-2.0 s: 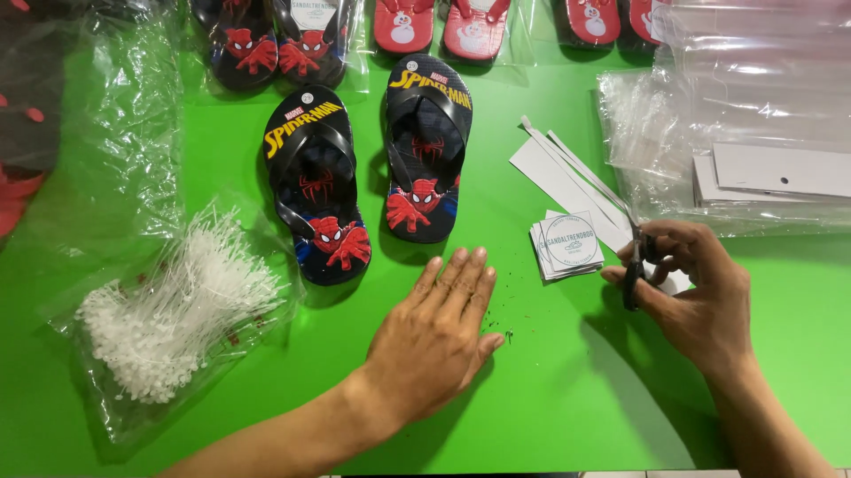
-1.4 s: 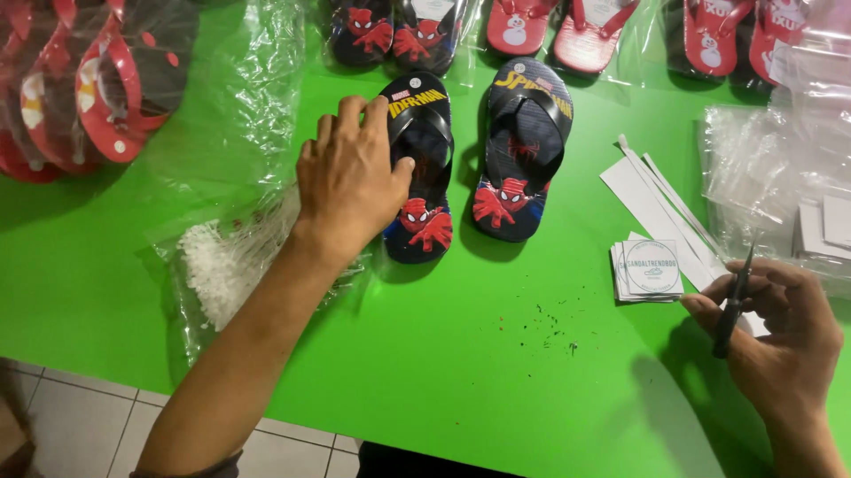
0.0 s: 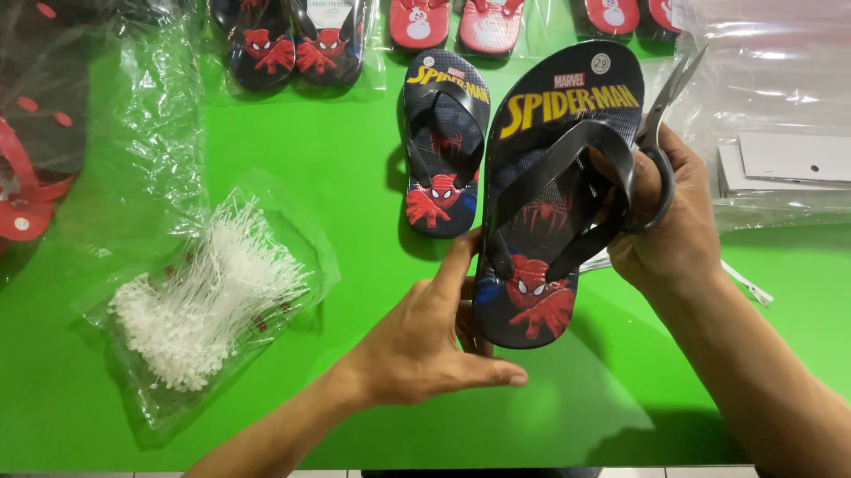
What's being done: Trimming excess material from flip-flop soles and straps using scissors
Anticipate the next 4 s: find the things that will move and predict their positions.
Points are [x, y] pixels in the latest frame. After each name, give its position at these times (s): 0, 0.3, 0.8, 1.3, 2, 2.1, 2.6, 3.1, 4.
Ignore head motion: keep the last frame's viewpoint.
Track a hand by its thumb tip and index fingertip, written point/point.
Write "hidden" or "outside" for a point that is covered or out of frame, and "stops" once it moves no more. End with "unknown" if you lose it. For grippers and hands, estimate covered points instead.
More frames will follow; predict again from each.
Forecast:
black Spider-Man flip-flop: [552, 193] [556, 193] [525, 204] [510, 183] [535, 211] [533, 210] [533, 209] [531, 207] [528, 204]
black-handled scissors: [652, 137] [656, 138] [637, 159] [566, 309] [568, 322] stops
left hand: [524, 382]/[498, 235] [522, 343]/[507, 241] [507, 314]/[477, 231] [461, 303]/[439, 197] [488, 314]/[473, 225] [486, 315]/[475, 227] [497, 315]/[471, 228] [503, 313]/[476, 228] [505, 311]/[473, 227]
right hand: [600, 148]/[600, 121] [603, 147]/[605, 128] [587, 190]/[581, 142] [550, 326]/[566, 297] [563, 340]/[569, 305] [565, 343]/[569, 309] [562, 342]/[577, 312] [579, 333]/[578, 311] [596, 321]/[579, 300]

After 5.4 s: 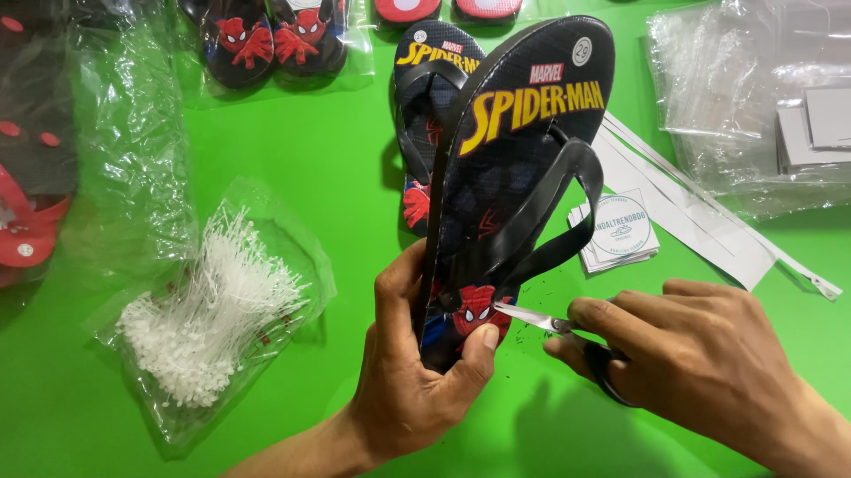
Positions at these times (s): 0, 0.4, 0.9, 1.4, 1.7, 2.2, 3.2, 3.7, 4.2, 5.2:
black Spider-Man flip-flop: [508, 193] [499, 179] [503, 180] [469, 187] [465, 190] [463, 189] [448, 179] [443, 183] [434, 182] [449, 174]
left hand: [485, 332]/[438, 244] [483, 326]/[428, 237] [485, 322]/[434, 242] [500, 330]/[432, 274] [502, 328]/[468, 290] [502, 333]/[451, 289] [494, 326]/[429, 250] [500, 326]/[451, 258] [500, 324]/[449, 260] [498, 325]/[443, 252]
right hand: [552, 347]/[579, 323] [551, 339]/[581, 318] [544, 338]/[585, 317] [533, 342]/[582, 331] [535, 340]/[581, 332] [544, 331]/[593, 340] [544, 340]/[580, 326] [537, 336]/[582, 330] [535, 342]/[573, 328] [534, 347]/[579, 330]

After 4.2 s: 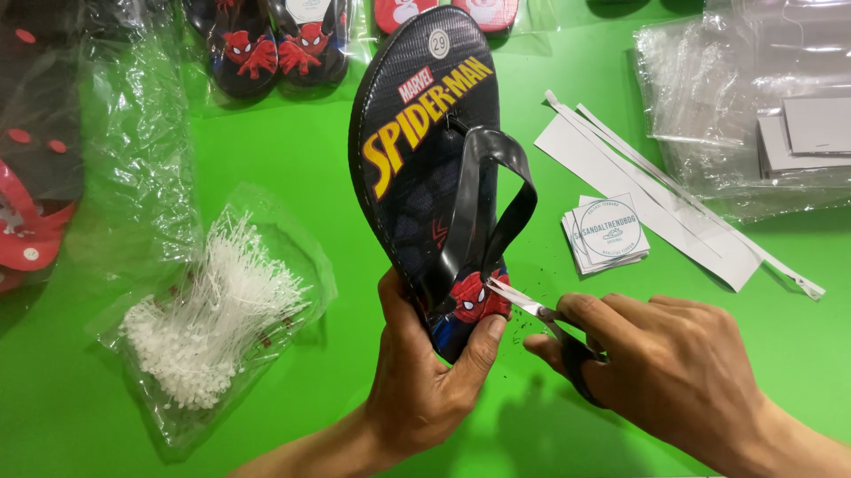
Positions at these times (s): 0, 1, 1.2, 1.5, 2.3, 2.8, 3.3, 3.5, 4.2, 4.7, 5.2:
black Spider-Man flip-flop: [432, 186] [447, 178] [446, 178] [446, 182] [474, 198] [539, 233] [574, 256] [572, 261] [589, 245] [596, 263] [561, 326]
black-handled scissors: [552, 319] [555, 317] [557, 315] [558, 312] [600, 294] [639, 269] [702, 238] [703, 234] [720, 239] [726, 237] [647, 239]
left hand: [496, 322]/[446, 261] [494, 322]/[440, 253] [491, 321]/[439, 253] [490, 318]/[440, 249] [481, 329]/[475, 275] [518, 347]/[506, 276] [531, 361]/[515, 318] [526, 369]/[522, 324] [505, 320]/[493, 304] [502, 338]/[494, 323] [474, 428]/[502, 321]
right hand: [530, 341]/[567, 326] [529, 346]/[572, 329] [540, 327]/[576, 325] [534, 325]/[580, 323] [551, 324]/[560, 295] [591, 295]/[591, 273] [640, 264]/[642, 261] [640, 264]/[632, 230] [645, 268]/[648, 219] [655, 272]/[644, 243] [595, 277]/[580, 269]

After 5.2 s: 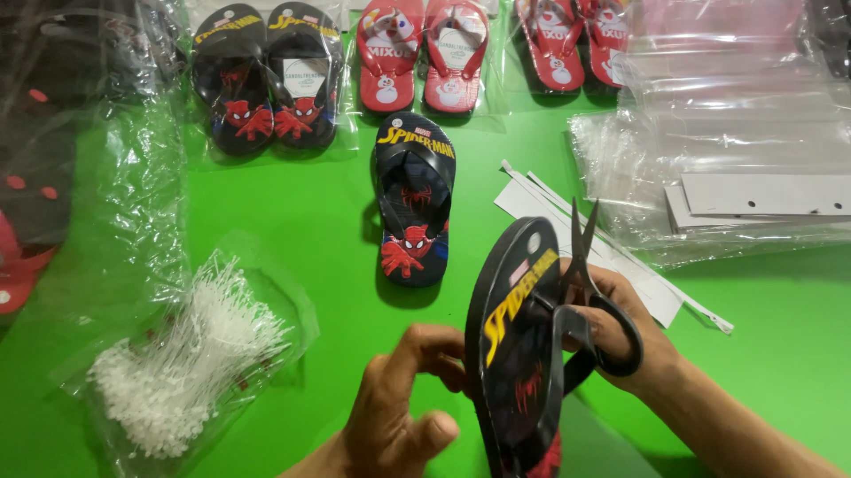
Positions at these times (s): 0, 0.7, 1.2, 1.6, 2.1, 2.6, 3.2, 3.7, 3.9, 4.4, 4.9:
black Spider-Man flip-flop: [521, 356] [405, 343] [507, 308] [498, 319] [492, 331] [471, 304] [460, 265] [450, 320] [451, 334] [435, 355] [437, 364]
black-handled scissors: [585, 279] [548, 383] [612, 356] [590, 350] [577, 347] [578, 400] [499, 362] [511, 355] [507, 359] [540, 330] [497, 372]
left hand: [449, 423]/[470, 345] [327, 332]/[341, 286] [409, 322]/[411, 306] [430, 335]/[446, 353] [443, 362]/[418, 375] [419, 346]/[397, 357] [415, 344]/[388, 349] [406, 330]/[379, 350] [408, 335]/[367, 358] [395, 346]/[361, 363] [401, 357]/[373, 371]
right hand: [547, 311]/[535, 305] [498, 427]/[502, 351] [545, 357]/[566, 321] [523, 352]/[547, 311] [521, 350]/[538, 319] [571, 422]/[556, 362] [485, 365]/[510, 353] [527, 365]/[531, 331] [526, 356]/[540, 337] [568, 332]/[542, 309] [526, 364]/[501, 342]

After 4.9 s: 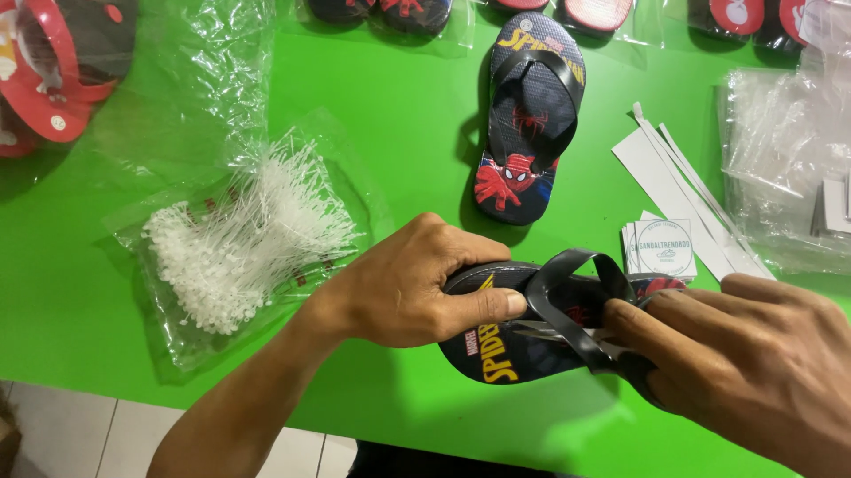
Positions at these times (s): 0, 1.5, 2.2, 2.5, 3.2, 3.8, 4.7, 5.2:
black Spider-Man flip-flop: [558, 319] [563, 324] [568, 324] [570, 325] [572, 327] [574, 328] [601, 214] [617, 189]
black-handled scissors: [596, 340] [595, 346] [599, 348] [599, 350] [599, 352] [599, 353] [636, 355] [591, 314]
left hand: [520, 301]/[472, 307] [528, 300]/[466, 304] [529, 303]/[472, 309] [533, 304]/[476, 307] [533, 307]/[477, 312] [536, 306]/[484, 313] [533, 245]/[492, 266] [536, 256]/[497, 271]
right hand: [633, 340]/[611, 310] [648, 343]/[606, 326] [648, 343]/[603, 326] [657, 356]/[604, 326] [631, 362]/[606, 337] [622, 368]/[603, 337] [621, 370]/[648, 349] [590, 322]/[616, 325]

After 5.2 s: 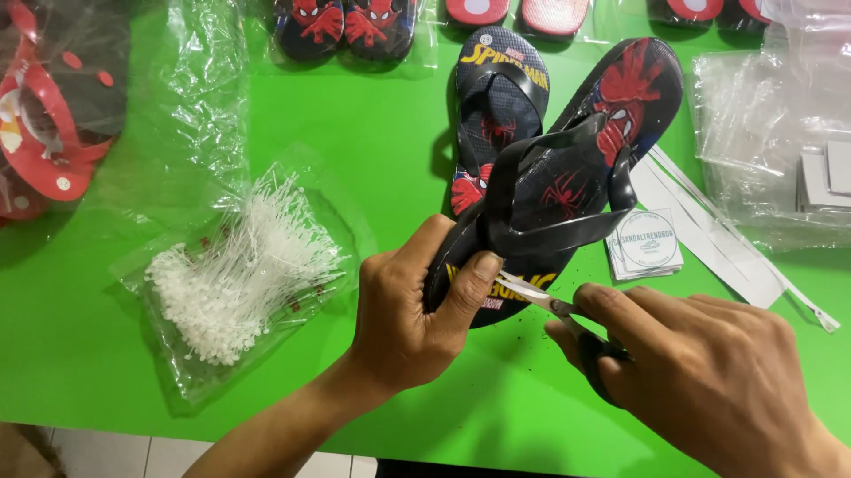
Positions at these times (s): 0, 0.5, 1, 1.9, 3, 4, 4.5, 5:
black Spider-Man flip-flop: [558, 189] [562, 184] [552, 179] [556, 172] [551, 172] [546, 173] [545, 172] [542, 168]
black-handled scissors: [564, 311] [558, 312] [551, 308] [551, 310] [550, 306] [548, 303] [547, 299] [587, 288]
left hand: [488, 261]/[458, 279] [485, 260]/[454, 285] [478, 250]/[450, 281] [483, 254]/[455, 278] [481, 249]/[457, 273] [482, 248]/[458, 272] [481, 245]/[456, 269] [475, 237]/[460, 264]
right hand: [564, 318]/[589, 319] [550, 329]/[573, 316] [546, 317]/[581, 324] [533, 342]/[563, 323] [529, 332]/[561, 323] [525, 336]/[566, 319] [529, 325]/[564, 316] [552, 334]/[591, 290]

